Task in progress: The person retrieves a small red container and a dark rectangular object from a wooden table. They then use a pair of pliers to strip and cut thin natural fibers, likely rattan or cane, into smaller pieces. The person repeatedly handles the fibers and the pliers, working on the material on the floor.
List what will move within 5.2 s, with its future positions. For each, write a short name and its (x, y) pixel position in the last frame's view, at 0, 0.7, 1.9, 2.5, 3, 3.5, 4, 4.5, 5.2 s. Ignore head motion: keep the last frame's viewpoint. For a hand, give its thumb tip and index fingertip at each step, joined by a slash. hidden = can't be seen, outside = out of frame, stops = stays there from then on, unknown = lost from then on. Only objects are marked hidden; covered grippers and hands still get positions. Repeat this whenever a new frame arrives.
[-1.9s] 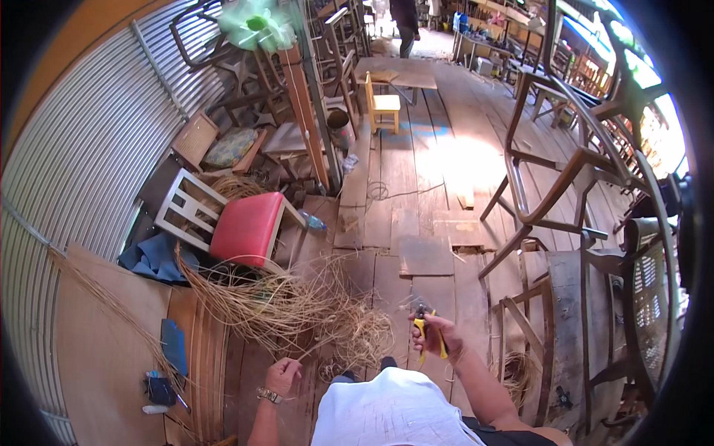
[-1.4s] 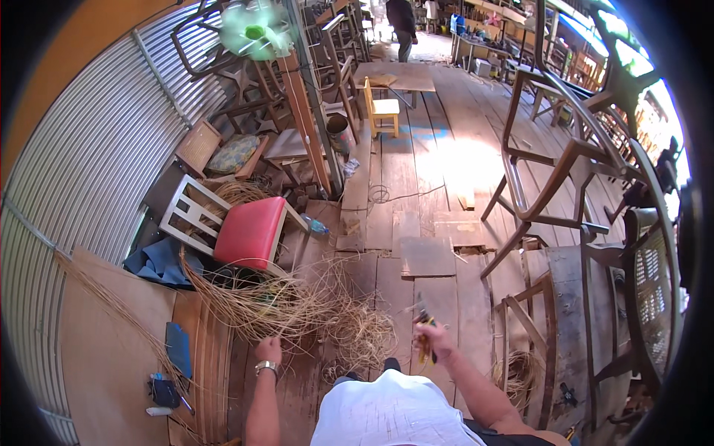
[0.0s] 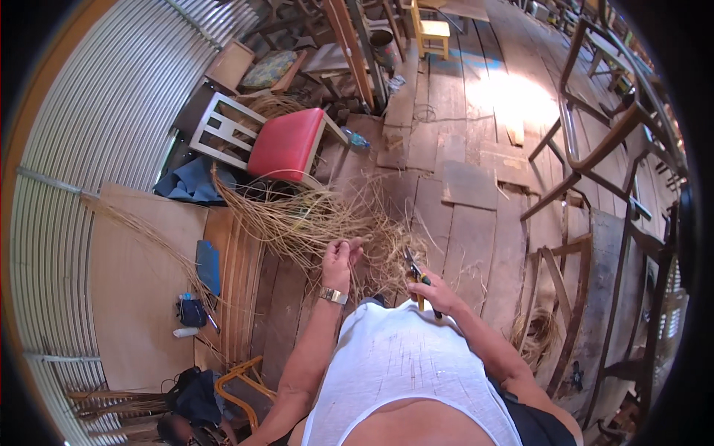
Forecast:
yellow and green handled cutters: (418, 279) (402, 277) (392, 293) (461, 360) (415, 377) (439, 382) (446, 378) (489, 404) (562, 391)
thin rattan strand: (353, 241) (335, 242) (349, 273) (390, 313) (423, 345) hidden hidden hidden hidden
left hand: (345, 244)/(348, 244) (309, 237)/(313, 236) (321, 264)/(325, 266) (367, 279)/(363, 270) (424, 341)/(432, 330) (368, 314)/(366, 300) (421, 370)/(454, 349) (340, 263)/(334, 274) (488, 337)/(482, 335)
right hand: (410, 287)/(408, 282) (398, 293)/(396, 276) (383, 293)/(385, 295) (453, 353)/(455, 356) (410, 373)/(404, 366) (444, 374)/(430, 369) (465, 378)/(449, 361) (510, 388)/(500, 387) (560, 394)/(556, 403)

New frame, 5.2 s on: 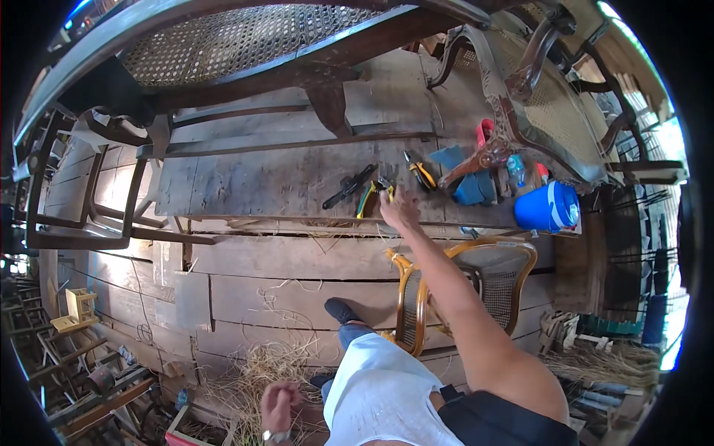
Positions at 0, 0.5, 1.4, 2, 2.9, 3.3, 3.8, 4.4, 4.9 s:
flat white piece: hidden hidden hidden hidden hidden hidden hidden (502, 196) (504, 177)
left hand: (284, 391)/(287, 389) (284, 408)/(293, 398) (303, 404)/(320, 390) (565, 422)/(587, 374) (534, 367)/(523, 370) (392, 326)/(384, 320) (288, 372)/(286, 380) (301, 334)/(297, 339) (283, 356)/(282, 362)
right hand: (382, 195)/(398, 190) (418, 326)/(424, 324) (430, 367)/(434, 365) (421, 214)/(426, 208) (406, 217)/(411, 203) (404, 185)/(409, 176) (485, 223)/(491, 219) (501, 208)/(503, 209) (504, 188)/(507, 190)

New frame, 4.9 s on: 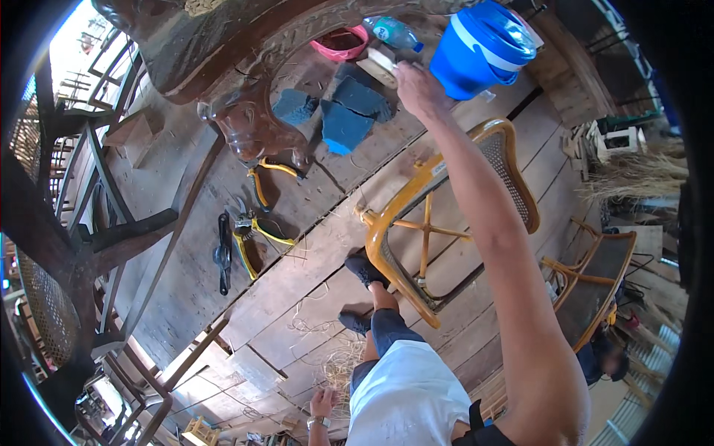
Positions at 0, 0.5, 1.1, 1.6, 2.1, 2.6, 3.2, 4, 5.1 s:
red oval plastic container: (340, 43) (339, 51) (370, 65) (365, 253) (298, 326) (288, 349) (296, 352) (310, 359) (321, 357)
dark rectangular box: hidden hidden hidden (391, 226) (323, 292) (321, 324) (326, 330) hidden hidden
small white packet: hidden hidden hidden (346, 217) (284, 292) hidden hidden hidden hidden
left hand: (327, 389)/(331, 391) (325, 383)/(328, 384) (325, 365)/(328, 367) (334, 347)/(331, 341) (315, 348)/(298, 336) (362, 365)/(345, 347) (371, 374)/(351, 356) (341, 356)/(346, 345) (319, 354)/(317, 338)
right hand: (392, 75)/(402, 71) (340, 61)/(348, 47) (391, 102)/(402, 98) (417, 270)/(417, 261) (360, 320)/(355, 317) (350, 342)/(344, 339) (355, 350)/(348, 345) (362, 356)/(357, 352) (361, 359)/(358, 353)

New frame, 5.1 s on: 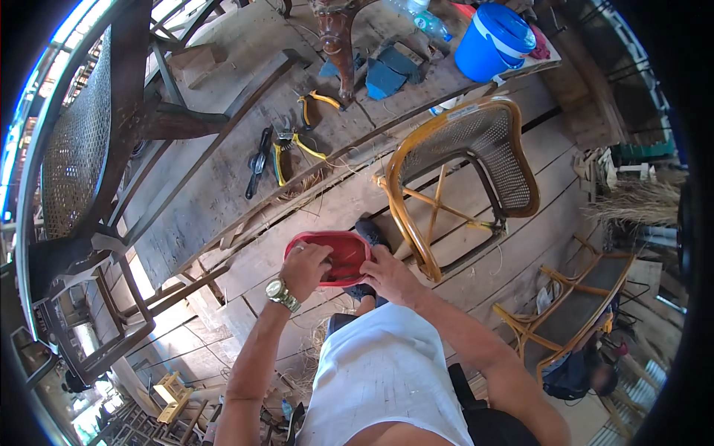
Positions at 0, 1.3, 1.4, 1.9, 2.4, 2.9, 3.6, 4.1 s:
red oval plastic container: (331, 258) (335, 249) (336, 246) (318, 245) (314, 233) (412, 110) (358, 49) (335, 26)
dark rectangular box: hidden (329, 246) (321, 242) (270, 257) (279, 254) (300, 250) (305, 243) (328, 229)
small white packet: hidden hidden hidden (297, 231) (301, 219) (402, 93) hidden hidden
left hand: (326, 268)/(328, 249) (326, 259)/(328, 231) (325, 258)/(316, 225) (247, 262)/(274, 246) (266, 259)/(285, 249) (296, 248)/(302, 243) (300, 243)/(295, 236) (320, 232)/(313, 223)
right hand: (365, 280)/(365, 270) (376, 271)/(376, 262) (377, 269)/(377, 262) (371, 265)/(368, 257) (374, 253)/(371, 245) (439, 161)/(446, 154) (367, 48)/(375, 41) (351, 196)/(346, 183)

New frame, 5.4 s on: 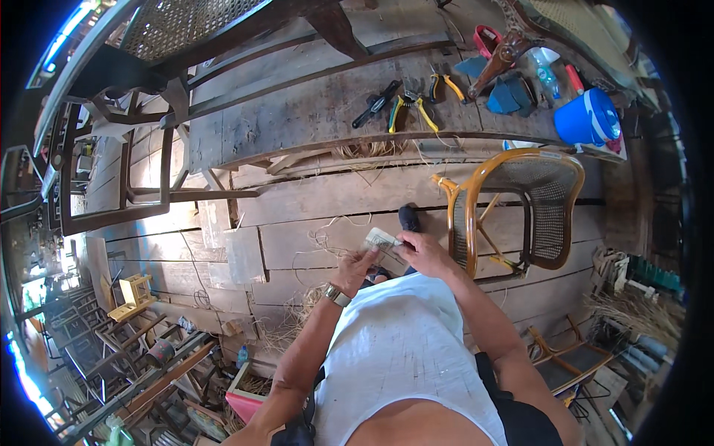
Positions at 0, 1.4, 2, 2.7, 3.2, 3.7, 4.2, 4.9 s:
dark rectangular box: (382, 241) (501, 226) (488, 228) (389, 219) (382, 238) (391, 227) (385, 240) hidden
left hand: (375, 250)/(379, 255) (478, 182)/(475, 181) (485, 200)/(486, 203) (379, 218)/(378, 219) (374, 226)/(379, 230) (382, 228)/(385, 230) (381, 231)/(384, 240) (370, 221)/(368, 215)
right hand: (398, 249)/(397, 241) (501, 222)/(502, 221) (498, 224)/(496, 230) (391, 221)/(394, 214) (379, 235)/(380, 231) (392, 243)/(399, 234) (380, 251)/(386, 247) (506, 110)/(505, 117)

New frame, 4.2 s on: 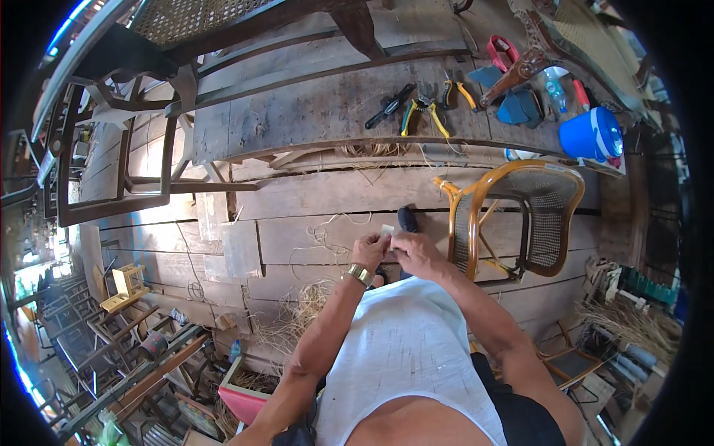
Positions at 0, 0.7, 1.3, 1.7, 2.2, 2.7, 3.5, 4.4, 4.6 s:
small razor blade: (386, 231) (379, 224) (362, 291) (353, 365) (360, 383) (381, 406) (395, 443) (418, 413) (415, 405)
left hand: (388, 233)/(390, 242) (380, 223)/(378, 217) (363, 298)/(354, 285) (355, 367)/(355, 362) (365, 385)/(361, 382) (382, 408)/(381, 404) (395, 444)/(392, 444) (417, 415)/(415, 414) (413, 405)/(411, 403)
right hand: (389, 253)/(394, 250) (516, 122)/(514, 129) (369, 292)/(362, 287) (358, 367)/(355, 366) (357, 384)/(357, 380) (378, 408)/(381, 404) (392, 443)/(394, 440) (421, 414)/(422, 409) (418, 408)/(420, 403)

